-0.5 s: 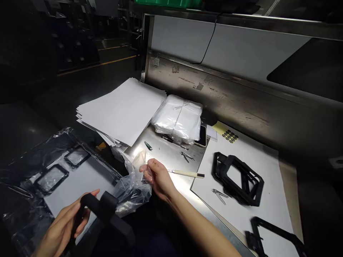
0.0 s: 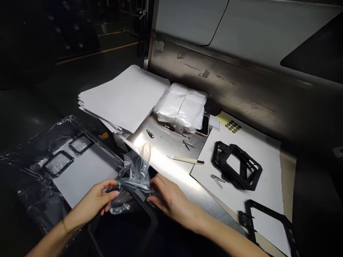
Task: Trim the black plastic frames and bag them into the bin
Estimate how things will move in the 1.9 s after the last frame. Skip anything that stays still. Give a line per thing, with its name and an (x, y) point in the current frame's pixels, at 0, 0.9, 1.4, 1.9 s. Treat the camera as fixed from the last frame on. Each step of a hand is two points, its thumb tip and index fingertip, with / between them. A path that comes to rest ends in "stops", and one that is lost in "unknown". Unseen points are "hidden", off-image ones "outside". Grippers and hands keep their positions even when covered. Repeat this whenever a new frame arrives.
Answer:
black plastic frame: (123, 220) (117, 223) (101, 210) (85, 171)
clear plastic bag: (133, 180) (130, 189) (102, 206) (89, 172)
left hand: (120, 188)/(121, 183) (105, 189)/(102, 205) (73, 223)/(83, 226) unknown
right hand: (153, 193)/(152, 192) (149, 234)/(142, 233) (122, 178)/(106, 184) (96, 196)/(98, 204)

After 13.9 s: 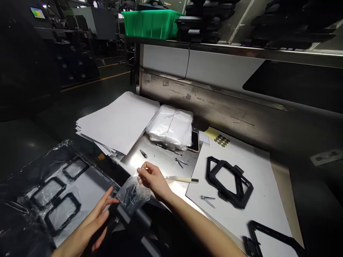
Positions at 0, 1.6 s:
black plastic frame: (130, 232) (92, 212)
clear plastic bag: (132, 195) (98, 212)
left hand: (108, 206)/(111, 189) (92, 209)/(95, 212)
right hand: (137, 168)/(144, 174) (85, 243)/outside

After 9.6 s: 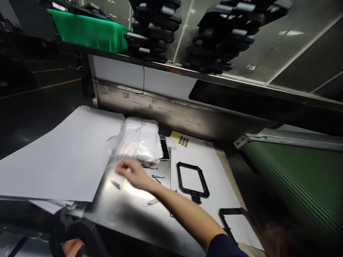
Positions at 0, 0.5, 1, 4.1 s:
clear plastic bag: (122, 151) (112, 252) outside outside
right hand: (118, 166)/(116, 171) (138, 215)/(142, 219) (100, 235)/(100, 237) outside

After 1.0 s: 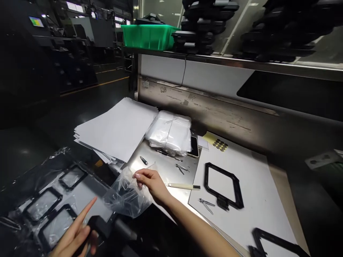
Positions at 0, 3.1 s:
black plastic frame: (110, 241) (101, 220)
clear plastic bag: (128, 194) (104, 216)
left hand: (88, 219)/(92, 201) (83, 225)/(91, 221)
right hand: (136, 174)/(134, 177) (99, 214)/(106, 222)

